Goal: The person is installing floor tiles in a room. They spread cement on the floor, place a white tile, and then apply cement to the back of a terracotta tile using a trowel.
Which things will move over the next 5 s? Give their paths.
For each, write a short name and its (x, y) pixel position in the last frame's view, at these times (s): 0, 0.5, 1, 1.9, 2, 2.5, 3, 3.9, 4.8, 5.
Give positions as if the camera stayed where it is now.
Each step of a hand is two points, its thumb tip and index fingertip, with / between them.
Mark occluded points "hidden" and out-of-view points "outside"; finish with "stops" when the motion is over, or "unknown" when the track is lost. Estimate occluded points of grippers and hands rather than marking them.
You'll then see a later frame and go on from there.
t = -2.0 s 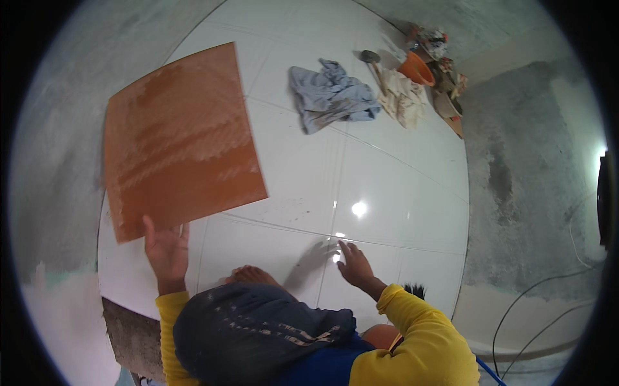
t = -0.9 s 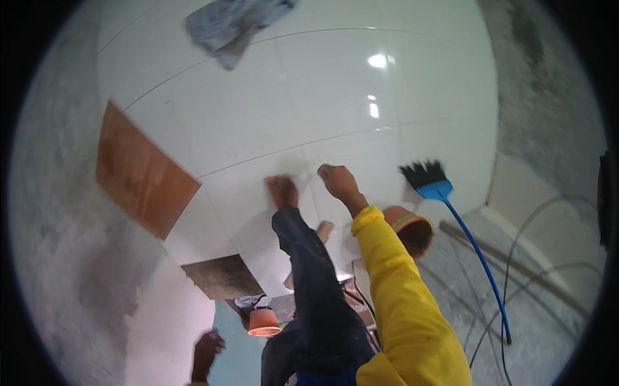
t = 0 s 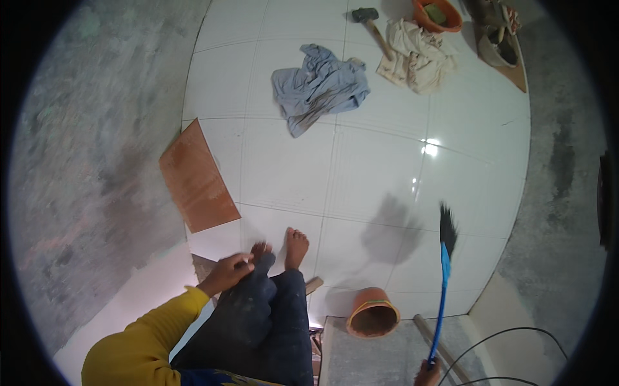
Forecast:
blue broom with black bristles: (446, 278) (450, 192) (448, 102) (269, 128) (261, 112) (211, 115) (225, 45) (253, 137) (308, 70) (333, 45)
blue-grey cloth bundle: (317, 87) (317, 87) (326, 70) (282, 340) (282, 338) (295, 323) (316, 321) (327, 330) (340, 330) (342, 331)
left hand: (253, 269)/(251, 256) (352, 125)/(339, 91) (298, 90)/(294, 68) outside outside outside outside outside outside outside/(328, 383)
right hand: (426, 361)/(430, 359) (419, 325)/(417, 328) (492, 226)/(492, 222) (390, 145)/(379, 130) (384, 144)/(373, 131) (269, 127)/(264, 118) (272, 50)/(278, 54) (335, 165)/(326, 152) (449, 110)/(435, 96) (413, 84)/(407, 73)

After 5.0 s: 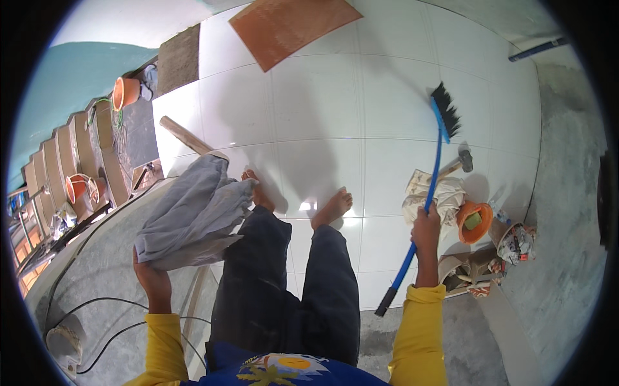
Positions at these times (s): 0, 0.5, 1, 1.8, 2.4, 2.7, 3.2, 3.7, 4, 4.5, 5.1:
blue broom with black bristles: (440, 140) (193, 99) (281, 136) (127, 106) (331, 196) (158, 141) (276, 181) (146, 142) (120, 111) (142, 103) (108, 141)
blue-grey cloth bundle: (196, 214) (151, 232) (145, 232) (147, 237) (145, 235) (145, 236) (136, 235) (124, 235) (116, 242) (109, 238) (101, 231)
left hand: (141, 250)/(143, 233) (121, 272)/(122, 259) (121, 268)/(125, 258) (136, 279)/(139, 269) (132, 279)/(135, 268) (126, 281)/(130, 269) (120, 276)/(124, 264) (117, 286)/(117, 273) (123, 293)/(121, 283) (127, 302)/(127, 292) (131, 298)/(133, 287)
right hand: (417, 210)/(424, 203) (191, 182)/(205, 160) (317, 307)/(331, 285) (139, 144)/(143, 146) (345, 251)/(342, 260) (163, 165)/(163, 173) (296, 292)/(301, 288) (154, 160)/(151, 169) (147, 145)/(160, 141) (164, 73)/(174, 74) (129, 122)/(135, 117)

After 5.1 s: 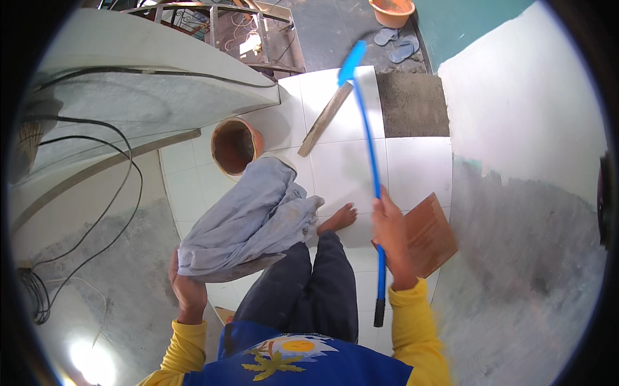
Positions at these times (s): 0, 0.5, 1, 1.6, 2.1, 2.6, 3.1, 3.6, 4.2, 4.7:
blue broom with black bristles: (358, 92) (379, 61) (340, 167) (418, 146) (416, 143) (426, 135) (409, 154) (321, 101) (316, 130) (418, 130)
blue-grey cloth bundle: (251, 222) (249, 221) (256, 214) (278, 185) stops
wooden plank: (325, 119) (325, 119) (325, 119) (325, 119) (327, 115) (355, 67) (420, 36) (424, 51) stops
left hand: (183, 258)/(188, 241) (193, 251)/(199, 239) (212, 238)/(215, 229) (302, 170)/(293, 160) (307, 156)/(297, 151) (338, 90)/(333, 97) (417, 25)/(422, 42) (287, 152)/(286, 152) (301, 197)/(298, 200) (300, 198)/(293, 179)
right hand: (376, 199)/(379, 186) (391, 172)/(388, 165) (363, 293)/(367, 287) (390, 281)/(394, 279) (385, 258)/(381, 259) (385, 245)/(385, 245) (381, 269)/(384, 267) (384, 200)/(385, 190) (406, 213)/(402, 201) (449, 260)/(454, 256)

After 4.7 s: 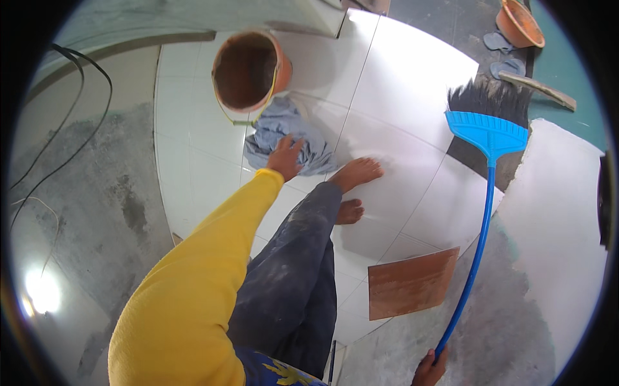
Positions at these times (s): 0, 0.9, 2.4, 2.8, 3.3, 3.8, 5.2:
blue broom with black bristles: (491, 174) (438, 168) (272, 205) (509, 154) (396, 250) (433, 254) (466, 223)
blue-grey cloth bundle: (285, 140) (217, 214) (220, 243) (211, 236) (255, 177) (296, 142) (298, 144)
left hand: (300, 170)/(302, 142) (210, 222)/(203, 206) (212, 261)/(201, 243) (201, 246)/(192, 225) (232, 198)/(228, 177) (285, 143)/(291, 108) (288, 150)/(295, 117)
right hand: (433, 349)/(440, 343) (425, 343)/(434, 331) (343, 293)/(345, 284) (478, 346)/(485, 339) (291, 383)/(299, 375) (314, 346)/(329, 336) (347, 315)/(362, 301)

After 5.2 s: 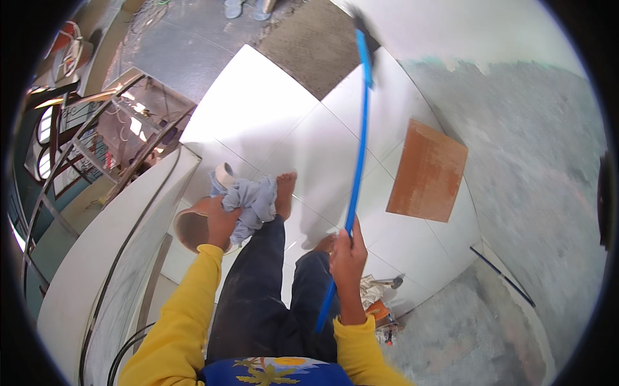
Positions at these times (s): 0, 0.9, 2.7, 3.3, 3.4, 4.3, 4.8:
blue broom with black bristles: (366, 96) (339, 251) (366, 262) stops
blue-grey cloth bundle: (247, 201) (214, 181) hidden hidden hidden (237, 163) (237, 163)
grey cement bucket: hidden hidden (332, 318) (333, 327) (333, 327) (341, 314) (360, 307)
trowel with wooden handle: hidden hidden (334, 319) (329, 331) (330, 332) (356, 332) (375, 326)
left hand: (240, 208)/(225, 195) (195, 162)/(192, 164) (347, 317)/(350, 311) (338, 325)/(340, 321) (338, 324)/(339, 321) (340, 314)/(342, 308) (355, 309)/(356, 303)
right hand: (345, 231)/(351, 215) (338, 353)/(341, 354) (336, 324)/(331, 327) (324, 331)/(322, 331) (326, 332)/(323, 331) (343, 325)/(341, 324) (365, 292)/(364, 290)

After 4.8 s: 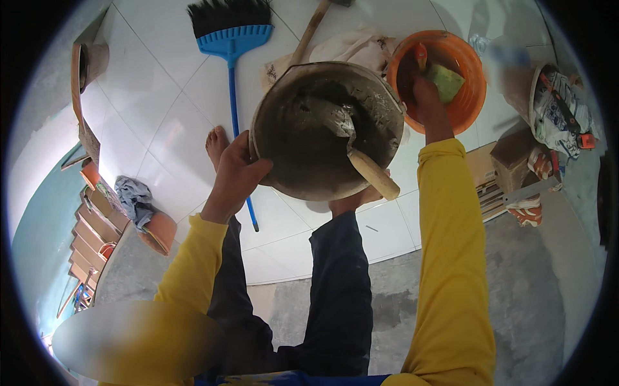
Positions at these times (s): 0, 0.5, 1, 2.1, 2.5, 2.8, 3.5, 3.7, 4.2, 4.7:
grey cement bucket: (327, 131) (342, 133) (313, 134) (285, 144) (290, 146) (289, 144) (297, 147) (302, 150) stops
trowel with wooden handle: (352, 148) (352, 148) (316, 145) (292, 157) (270, 175) (254, 162) (291, 165) (283, 171) (293, 161) (314, 164)
left hand: (271, 168)/(273, 146) (285, 165)/(286, 143) (269, 164)/(266, 157) (251, 150)/(257, 138) (254, 154)/(261, 143) (252, 157)/(257, 145) (267, 168)/(261, 142) (272, 168)/(266, 144) stops
right hand: (408, 74)/(402, 74) (419, 100)/(424, 122) (339, 163)/(348, 150) (312, 169)/(329, 160) (288, 180)/(298, 180) (299, 159)/(285, 166) (307, 184)/(316, 178) (308, 185)/(316, 176) (315, 186)/(324, 176) (327, 174)/(339, 175)

